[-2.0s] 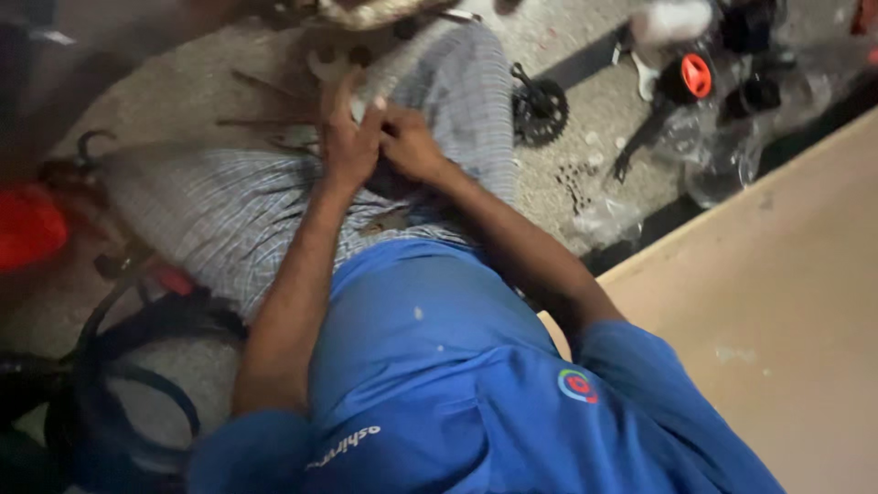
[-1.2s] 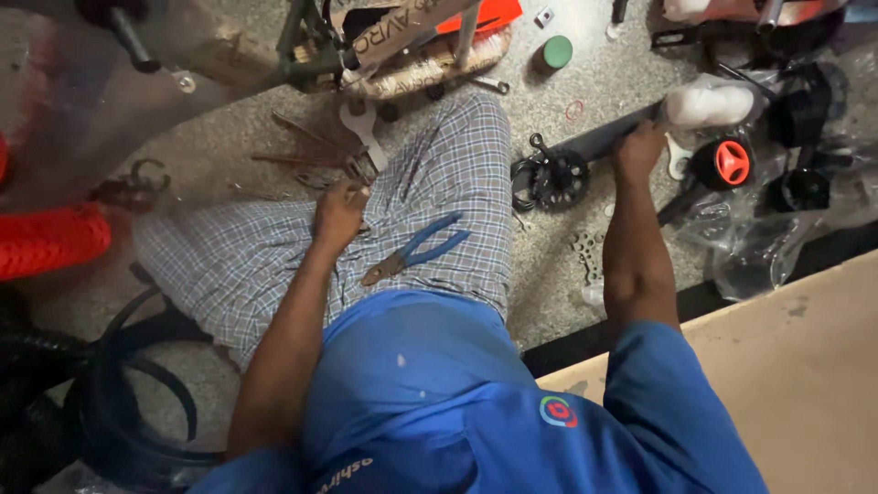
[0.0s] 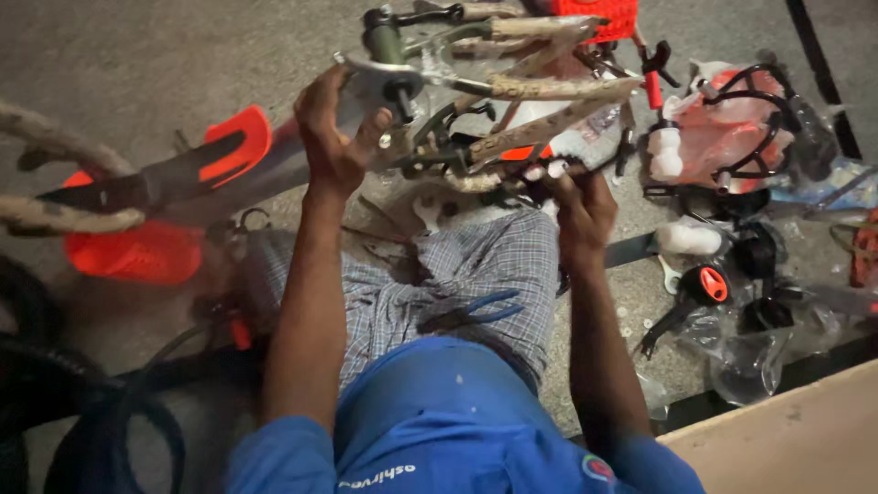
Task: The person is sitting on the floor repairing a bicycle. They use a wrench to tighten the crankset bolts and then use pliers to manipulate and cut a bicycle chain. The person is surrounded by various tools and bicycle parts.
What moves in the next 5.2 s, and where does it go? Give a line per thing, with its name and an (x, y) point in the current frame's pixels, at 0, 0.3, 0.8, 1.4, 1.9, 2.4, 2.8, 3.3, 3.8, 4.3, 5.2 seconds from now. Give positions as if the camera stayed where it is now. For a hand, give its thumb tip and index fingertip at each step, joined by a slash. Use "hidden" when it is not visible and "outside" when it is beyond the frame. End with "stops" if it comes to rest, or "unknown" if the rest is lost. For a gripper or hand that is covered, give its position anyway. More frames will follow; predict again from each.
black chainring with crank arm: (549, 178) (400, 130) (401, 114) (398, 103) (390, 112) stops
left hand: (390, 116)/(347, 69) (369, 136)/(346, 71) (395, 141)/(353, 73) (416, 126)/(346, 64) (383, 214)/(370, 205) (418, 219)/(414, 220) (419, 216)/(411, 228) (423, 210)/(411, 222) (420, 208)/(409, 221) (417, 209)/(405, 220) (416, 184)/(399, 183)
right hand: (565, 178)/(560, 174) (441, 105)/(438, 104) (432, 112)/(435, 110) (480, 116)/(476, 123) (450, 205)/(446, 206) (426, 219)/(428, 225) (432, 219)/(418, 229) (431, 214)/(419, 227) (429, 214)/(417, 219) (431, 212)/(419, 218) (445, 220)/(445, 216)

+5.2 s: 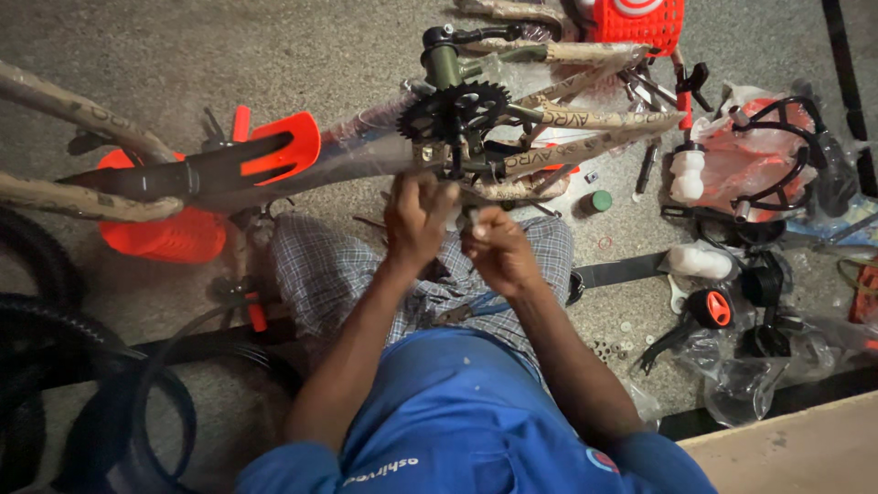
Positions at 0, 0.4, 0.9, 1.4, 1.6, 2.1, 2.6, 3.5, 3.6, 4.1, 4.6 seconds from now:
black chainring with crank arm: (453, 111) (447, 114) (452, 115) (449, 117) (450, 116) (448, 117) (449, 117) (454, 127) (458, 125) (449, 122) (432, 111)
small silver cotter pin: (475, 224) (487, 201) (473, 167) (481, 153) (485, 144) hidden hidden hidden hidden (485, 146) hidden
left hand: (451, 187)/(434, 184) (441, 179)/(439, 172) (389, 165)/(382, 156) (390, 153)/(390, 140) (396, 151)/(390, 140) (417, 148)/(407, 132) (419, 149)/(409, 135) (398, 170)/(398, 167) (401, 179)/(407, 179) (384, 176)/(391, 174) (357, 138)/(354, 131)
right hand: (477, 227)/(478, 223) (490, 209)/(487, 188) (489, 162)/(486, 154) (499, 152)/(498, 141) (506, 141)/(512, 128) (488, 126)/(489, 114) (489, 121)/(486, 115) (506, 110)/(503, 109) (545, 108)/(539, 104) (500, 140)/(495, 135) (430, 118)/(450, 132)

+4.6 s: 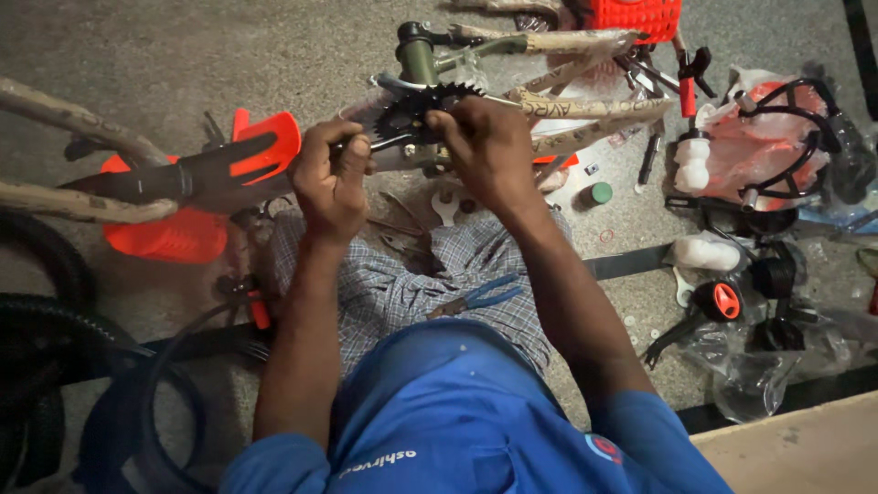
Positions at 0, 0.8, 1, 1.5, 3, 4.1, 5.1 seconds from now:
black chainring with crank arm: (427, 113) (480, 113) (480, 111) (470, 110) (430, 118) (493, 94) (443, 109)
left hand: (359, 138)/(357, 132) (501, 94)/(492, 74) (482, 90)/(474, 73) (494, 82)/(485, 68) (359, 187)/(374, 171) (501, 70)/(503, 57) (384, 182)/(432, 181)
right hand: (432, 118)/(454, 131) (484, 116)/(479, 137) (482, 112)/(474, 132) (460, 114)/(456, 139) (491, 126)/(476, 135) (471, 115)/(468, 131) (436, 218)/(432, 211)

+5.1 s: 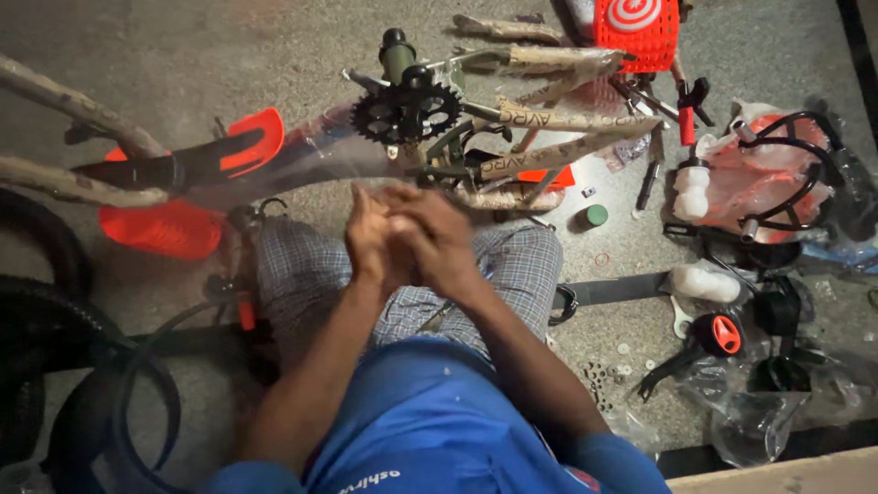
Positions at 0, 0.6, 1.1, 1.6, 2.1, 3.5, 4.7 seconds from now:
black chainring with crank arm: (406, 113) (406, 113) (406, 113) (422, 115) (432, 105) (434, 118) (397, 124)
blue-handled pliers: hidden hidden (452, 306) (465, 288) hidden (442, 168) (554, 149)
left hand: (351, 184)/(399, 185) (393, 200)/(401, 215) (362, 122)/(376, 132) (390, 69)/(398, 67) (454, 96)/(422, 86) (438, 102)/(417, 102) (333, 121)/(325, 134)
right hand: (398, 220)/(397, 213) (443, 294)/(446, 287) (464, 317)/(461, 296) (470, 301)/(471, 283) (526, 290)/(534, 280) (441, 196)/(442, 161) (494, 157)/(527, 157)

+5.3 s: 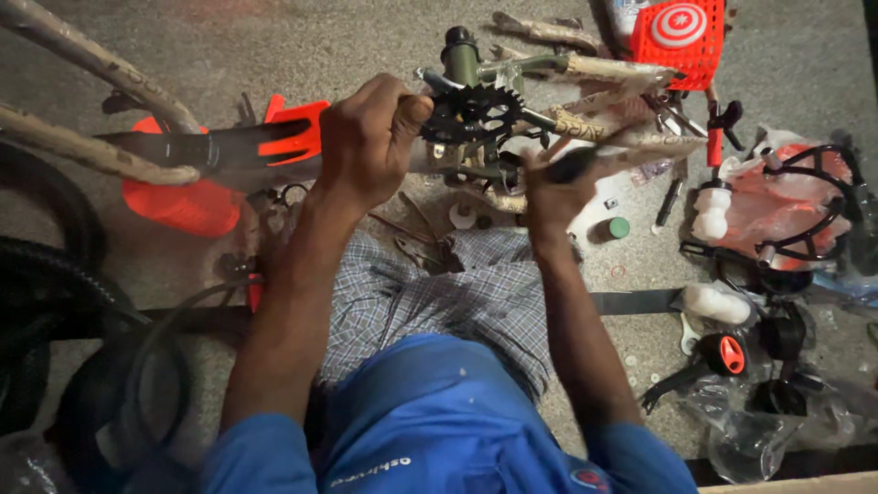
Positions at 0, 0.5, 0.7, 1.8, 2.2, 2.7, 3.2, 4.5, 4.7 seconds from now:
black chainring with crank arm: (469, 114) (467, 121) (469, 113) (462, 124) (452, 117) (464, 114) (479, 115) stops
blue-handled pliers: (583, 158) (524, 152) (636, 133) (729, 212) (502, 218) (459, 239) hidden (459, 247) (459, 247)
left hand: (427, 99)/(406, 111) (434, 103)/(412, 111) (425, 97)/(401, 111) (419, 115)/(392, 127) (382, 115)/(364, 141) (422, 173)/(443, 188) (454, 169)/(463, 190) (426, 171)/(446, 186) (404, 161)/(419, 174)
right hand: (519, 155)/(551, 150) (521, 177)/(541, 152) (562, 143)/(600, 149) (598, 162)/(640, 155) (503, 223)/(510, 213) (474, 216)/(488, 186) (444, 170)/(498, 140) (510, 184)/(493, 157) (506, 188)/(493, 165)

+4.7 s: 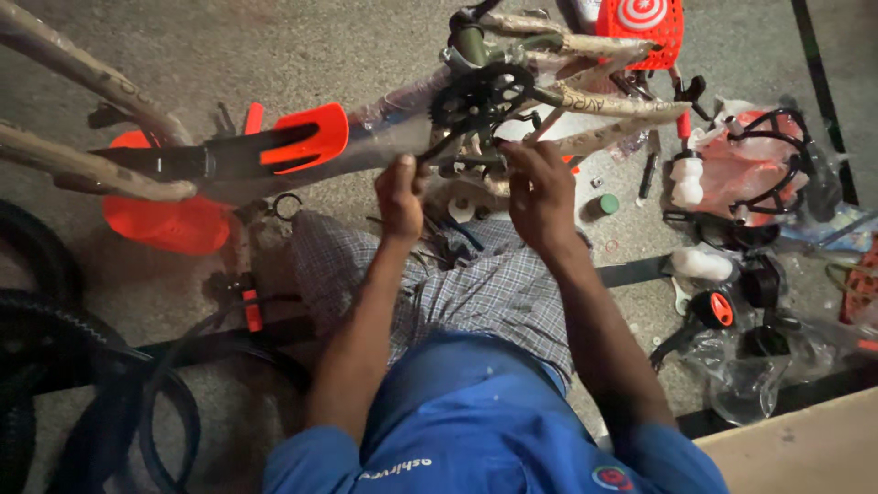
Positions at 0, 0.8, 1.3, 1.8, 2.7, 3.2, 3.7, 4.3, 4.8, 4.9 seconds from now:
black plain crank arm: (483, 8) (483, 8) (483, 8) (483, 8) (483, 8) (483, 8) outside stops
left hand: (405, 155)/(420, 166) (410, 160)/(443, 155) (453, 163)/(471, 151) (487, 166)/(484, 144) (471, 163)/(475, 151) (414, 27)/outside outside stops
right hand: (517, 168)/(503, 147) (456, 208)/(451, 179) (457, 200)/(455, 178) (498, 182)/(500, 174) (506, 126)/(512, 118) (495, 124)/(497, 118) (503, 121)/(505, 111) (504, 114)/(505, 113) (511, 122)/(509, 108) (514, 122)/(509, 106)

